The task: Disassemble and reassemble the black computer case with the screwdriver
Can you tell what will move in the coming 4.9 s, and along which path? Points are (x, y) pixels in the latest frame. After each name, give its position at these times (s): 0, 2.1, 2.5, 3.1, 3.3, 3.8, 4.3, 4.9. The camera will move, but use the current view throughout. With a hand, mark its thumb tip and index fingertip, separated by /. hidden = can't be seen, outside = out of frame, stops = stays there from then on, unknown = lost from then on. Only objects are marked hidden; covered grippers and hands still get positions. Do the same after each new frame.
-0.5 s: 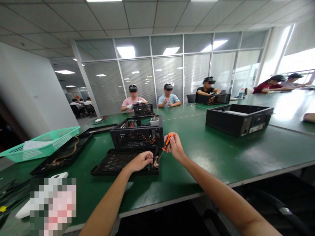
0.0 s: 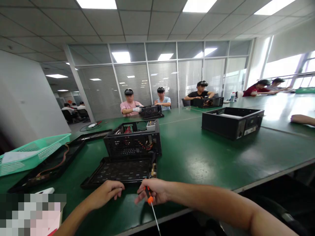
orange-handled screwdriver: (151, 201) hidden hidden (120, 141) (132, 132) (147, 128) (146, 131) (153, 134)
compact black computer case: (232, 123) (230, 113) (215, 122) (136, 149) (126, 154) (128, 155) (135, 154) (135, 153)
left hand: (124, 191)/(125, 195) (162, 146)/(160, 149) (190, 175)/(194, 177) (130, 161)/(132, 159) (120, 163)/(122, 161) (139, 151)/(142, 151) (141, 151)/(141, 152) (140, 151)/(141, 148)
right hand: (142, 192)/(140, 196) (224, 109)/(230, 114) (195, 122)/(198, 120) (121, 142)/(126, 141) (136, 136)/(138, 134) (150, 135)/(154, 131) (151, 137)/(153, 133) (159, 142)/(158, 136)

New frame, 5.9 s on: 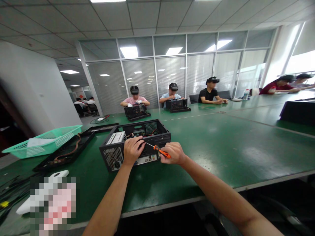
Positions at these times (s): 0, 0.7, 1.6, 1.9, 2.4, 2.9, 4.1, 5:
orange-handled screwdriver: (158, 149) (158, 149) (154, 149) (154, 149) (155, 149) (155, 148) (151, 144) (154, 143)
right hand: (161, 155)/(161, 153) (161, 155)/(161, 153) (155, 154)/(156, 152) (155, 155)/(156, 153) (158, 155)/(158, 153) (157, 154)/(158, 151) (159, 155)/(153, 153) (162, 150)/(158, 146)

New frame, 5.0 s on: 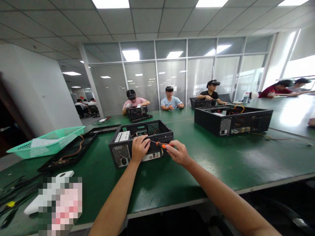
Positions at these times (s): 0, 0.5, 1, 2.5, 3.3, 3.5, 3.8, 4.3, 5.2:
right hand: (168, 152)/(164, 148) (167, 154)/(166, 148) (168, 153)/(163, 148) (163, 158)/(163, 152) (170, 153)/(164, 146) (168, 154)/(166, 149) (168, 154)/(166, 149) (166, 156)/(167, 150) (166, 156)/(167, 150)

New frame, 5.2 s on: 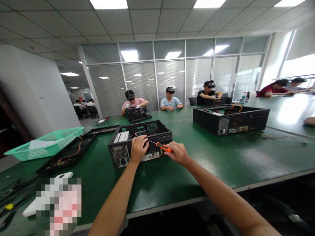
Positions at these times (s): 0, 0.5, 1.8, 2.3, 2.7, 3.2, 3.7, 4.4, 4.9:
right hand: (165, 155)/(166, 149) (165, 153)/(166, 147) (167, 151)/(165, 142) (166, 154)/(164, 145) (165, 156)/(163, 146) (164, 156)/(164, 147) (165, 153)/(163, 147) (167, 149)/(167, 144) (166, 153)/(163, 147)

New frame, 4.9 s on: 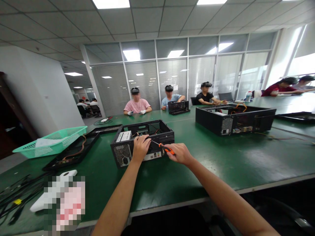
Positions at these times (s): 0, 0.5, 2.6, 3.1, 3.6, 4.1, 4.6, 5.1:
orange-handled screwdriver: (163, 147) (173, 129) (203, 112) (147, 124) (116, 129) (180, 138) (182, 135) (183, 128)
compact black computer case: (142, 142) (143, 142) (139, 111) stops
large black computer case with orange cables: (234, 119) (234, 119) (229, 120) (181, 133) (145, 137) (147, 141) (148, 141) (149, 139)
left hand: (150, 142)/(152, 140) (152, 145)/(153, 143) (172, 157)/(174, 162) (170, 157)/(173, 156) (146, 157)/(152, 153) (145, 146)/(145, 145) (145, 142)/(146, 144) (146, 141)/(146, 140)
right hand: (168, 153)/(165, 148) (177, 142)/(176, 132) (205, 114)/(207, 116) (150, 129)/(152, 129) (116, 135)/(120, 135) (174, 131)/(175, 128) (175, 129)/(176, 126) (176, 127)/(175, 125)

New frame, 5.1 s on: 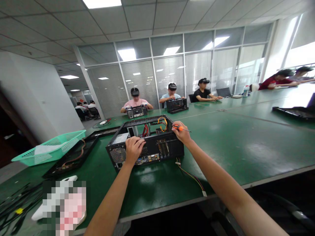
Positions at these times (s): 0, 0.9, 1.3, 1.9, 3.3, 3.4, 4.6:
orange-handled screwdriver: (180, 128) (160, 151) (160, 150) (160, 151) (152, 154) (152, 153) (158, 148)
right hand: (173, 128)/(173, 126) (165, 156)/(164, 152) (164, 156)/(163, 153) (163, 156)/(162, 153) (158, 165)/(153, 161) (158, 166)/(153, 162) (161, 157)/(161, 151)

